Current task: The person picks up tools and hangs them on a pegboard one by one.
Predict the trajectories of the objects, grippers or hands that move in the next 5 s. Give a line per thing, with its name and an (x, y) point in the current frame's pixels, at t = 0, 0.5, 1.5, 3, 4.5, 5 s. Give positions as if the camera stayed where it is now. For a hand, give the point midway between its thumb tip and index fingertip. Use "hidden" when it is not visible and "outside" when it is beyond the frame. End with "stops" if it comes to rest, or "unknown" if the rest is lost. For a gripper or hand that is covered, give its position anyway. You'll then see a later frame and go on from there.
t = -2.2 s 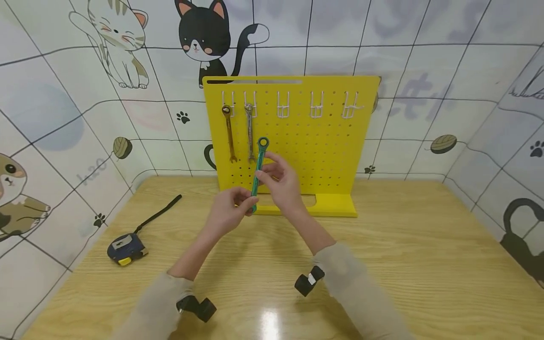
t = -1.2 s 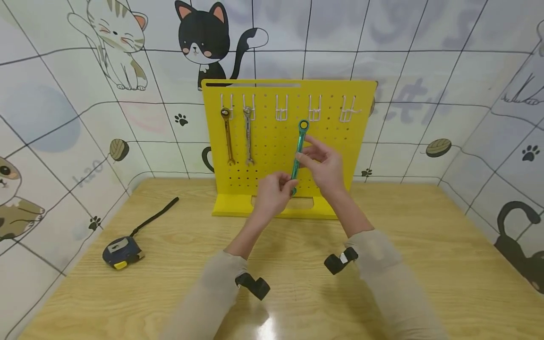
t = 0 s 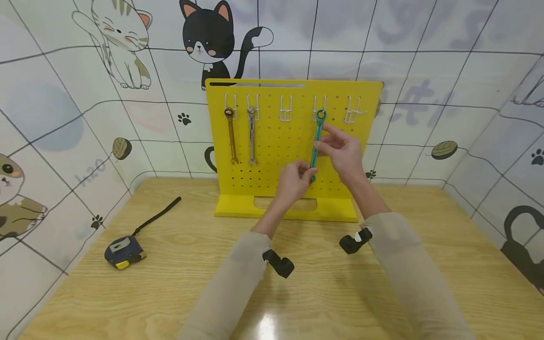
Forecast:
left hand: (319, 171) (316, 168) (312, 175) (280, 196) (197, 209) (171, 214)
right hand: (321, 134) (320, 136) (320, 157) (297, 175) (240, 195) (229, 200)

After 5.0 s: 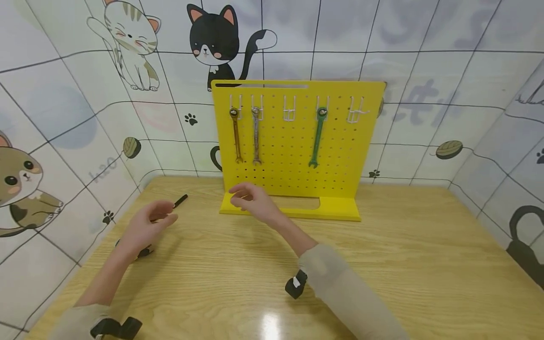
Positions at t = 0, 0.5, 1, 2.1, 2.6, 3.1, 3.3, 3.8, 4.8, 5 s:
dark blue tape measure with strap: (136, 246) (136, 246) (136, 245) (149, 251) (153, 248) (158, 252) (162, 252) (169, 248) (195, 234) (201, 230)
left hand: (178, 210) (159, 220) (154, 233) (163, 253) (169, 249) (175, 252) (177, 254) (184, 249) (206, 234) (212, 229)
right hand: (233, 197) (224, 198) (211, 203) (198, 218) (195, 218) (192, 213) (193, 209) (197, 199) (216, 182) (222, 178)

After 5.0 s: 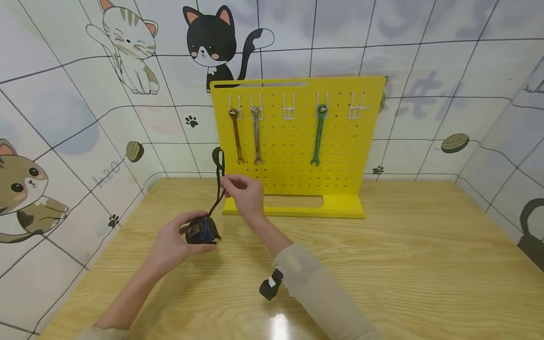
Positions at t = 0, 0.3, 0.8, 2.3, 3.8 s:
dark blue tape measure with strap: (202, 231) (215, 227) (239, 219) (327, 191) (346, 187)
left hand: (214, 230) (226, 226) (248, 218) (336, 191) (352, 185)
right hand: (223, 179) (231, 174) (251, 163) (353, 133) (359, 132)

